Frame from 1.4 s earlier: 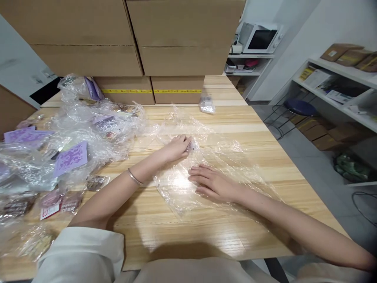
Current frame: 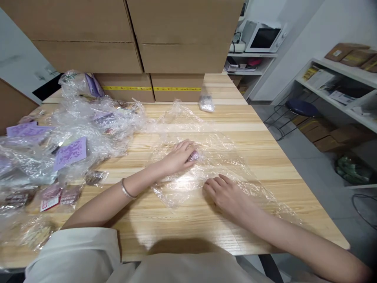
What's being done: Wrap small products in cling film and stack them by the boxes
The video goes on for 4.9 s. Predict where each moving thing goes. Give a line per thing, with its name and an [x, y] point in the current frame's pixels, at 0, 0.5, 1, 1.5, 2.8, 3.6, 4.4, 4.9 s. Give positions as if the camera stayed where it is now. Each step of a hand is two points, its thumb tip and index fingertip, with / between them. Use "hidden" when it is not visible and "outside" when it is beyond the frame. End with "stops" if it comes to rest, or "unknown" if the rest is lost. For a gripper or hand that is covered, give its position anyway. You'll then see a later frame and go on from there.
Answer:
clear cling film sheet: [203, 161] [195, 153] [185, 148] [184, 147] [186, 157] [188, 152] [186, 155] [186, 155]
small purple snack packets: [193, 156] [184, 158] [184, 158] [179, 160] [187, 168] [187, 164] [182, 159] [182, 157]
left hand: [197, 161]/[199, 149] [157, 180]/[163, 177] [151, 146]/[149, 147] [166, 163]/[171, 149] unknown
right hand: [217, 195]/[208, 191] [236, 186]/[231, 190] [228, 143]/[226, 148] [214, 146]/[215, 124] [222, 162]/[222, 172] [214, 172]/[199, 156] [218, 155]/[225, 157] [214, 169]/[200, 157]

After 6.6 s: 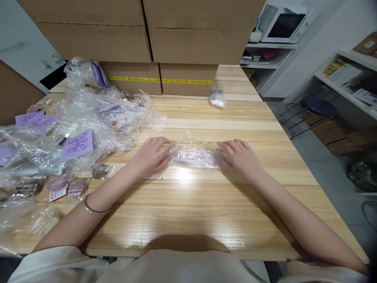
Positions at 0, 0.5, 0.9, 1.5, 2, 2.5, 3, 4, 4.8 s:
clear cling film sheet: [194, 157] [192, 163] [192, 162] [196, 160] [204, 161] [188, 156] [190, 159] [214, 123] [217, 100]
small purple snack packets: [193, 159] [191, 164] [188, 163] [193, 161] [197, 162] [190, 160] [190, 161] [214, 123] [217, 100]
left hand: [169, 157]/[174, 146] [165, 157]/[172, 156] [181, 174]/[170, 178] [191, 177]/[191, 156] [183, 171]/[196, 162] [186, 171]/[197, 166] [186, 172]/[195, 160] [174, 149]/[174, 140] [175, 153]/[178, 147]
right hand: [221, 158]/[216, 147] [220, 161]/[209, 153] [199, 176]/[193, 161] [199, 176]/[194, 164] [206, 177]/[222, 173] [203, 169]/[197, 157] [197, 177]/[195, 160] [217, 144]/[218, 129] [216, 113]/[220, 105]

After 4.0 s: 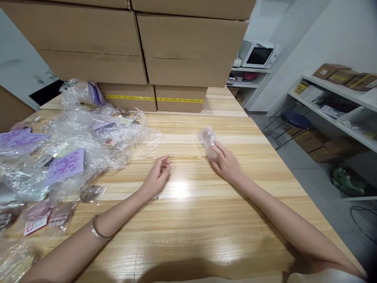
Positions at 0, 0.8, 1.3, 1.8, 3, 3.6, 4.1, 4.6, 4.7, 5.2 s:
clear cling film sheet: [208, 141] [209, 118] stops
small purple snack packets: [208, 141] [209, 118] stops
clear cling film sheet: [137, 135] [137, 135] [137, 135] [137, 135] [175, 163] [184, 186] [179, 180] [172, 181] [174, 179] [185, 161]
left hand: [170, 166]/[170, 157] [171, 170]/[174, 164] [160, 162]/[161, 155] [174, 175]/[176, 162] [143, 153]/[147, 146] [172, 168]/[170, 162] [155, 150]/[156, 148] [154, 150]/[138, 135] [151, 150]/[133, 138] [133, 147]/[164, 171]
right hand: [212, 159]/[211, 145] [208, 128]/[212, 121] [194, 139]/[198, 129] [193, 154]/[187, 147] [213, 165]/[213, 172] [217, 208]/[207, 195] [207, 161]/[208, 160] [188, 158]/[193, 146] [184, 156]/[191, 149] [231, 138]/[229, 140]

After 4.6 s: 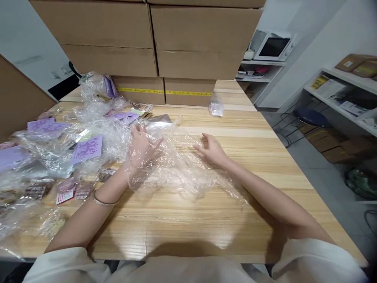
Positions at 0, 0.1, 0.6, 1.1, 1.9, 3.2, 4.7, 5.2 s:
clear cling film sheet: [180, 167] [181, 165] [192, 148] [205, 154] hidden [195, 187] [205, 163] [204, 149]
purple sachet with gold stick packet: [131, 118] [131, 118] [131, 118] [131, 118] [130, 118] [204, 145] [207, 160] [207, 160]
left hand: [163, 139]/[148, 125] [160, 138]/[144, 127] [145, 134]/[172, 157] [175, 172]/[171, 188] [142, 125]/[139, 123] [188, 150]/[197, 141] unknown
right hand: [194, 148]/[199, 137] [191, 146]/[197, 140] [238, 131]/[235, 133] unknown

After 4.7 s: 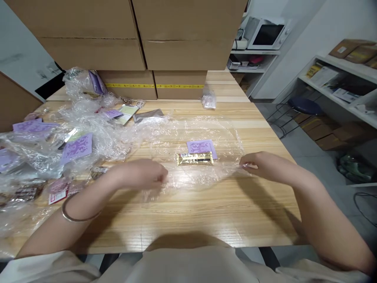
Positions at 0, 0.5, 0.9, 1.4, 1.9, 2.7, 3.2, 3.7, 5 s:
clear cling film sheet: [197, 156] [195, 142] [195, 143] [196, 141] [196, 140] [191, 151] [191, 151] [194, 153] [193, 155]
right hand: [245, 166]/[242, 169] [222, 130]/[220, 121] [205, 150]/[199, 139] [214, 165]/[210, 144] [223, 160]/[212, 150] [224, 142]/[224, 152] [228, 144]/[229, 150] [237, 135]/[242, 132] [226, 151]/[225, 151]

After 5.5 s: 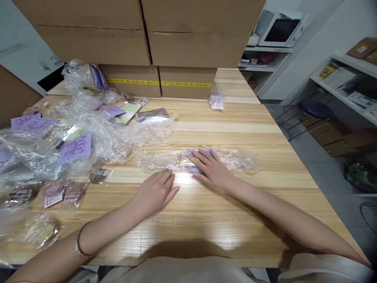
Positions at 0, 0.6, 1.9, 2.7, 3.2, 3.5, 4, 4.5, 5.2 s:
clear cling film sheet: [197, 160] [214, 161] [198, 162] [217, 98] [217, 90] stops
purple sachet with gold stick packet: [199, 160] [205, 160] [200, 161] [217, 98] [217, 90] stops
clear cling film sheet: [150, 131] [150, 131] [150, 131] [150, 131] [150, 131] [149, 131] [186, 137] [211, 157] [203, 161]
left hand: [179, 188]/[175, 181] [206, 174]/[201, 153] [190, 173]/[201, 159] [178, 141]/[181, 138] [177, 143]/[181, 138] [162, 136]/[163, 136] [168, 111]/[174, 122] [204, 156]/[194, 146] [157, 129]/[154, 123]
right hand: [193, 174]/[187, 157] [208, 180]/[201, 173] [204, 175]/[198, 154] [222, 97]/[226, 95] [215, 101]/[227, 90] [210, 121]/[213, 106] [191, 151]/[180, 140] [215, 139]/[208, 124] [224, 145]/[226, 126]

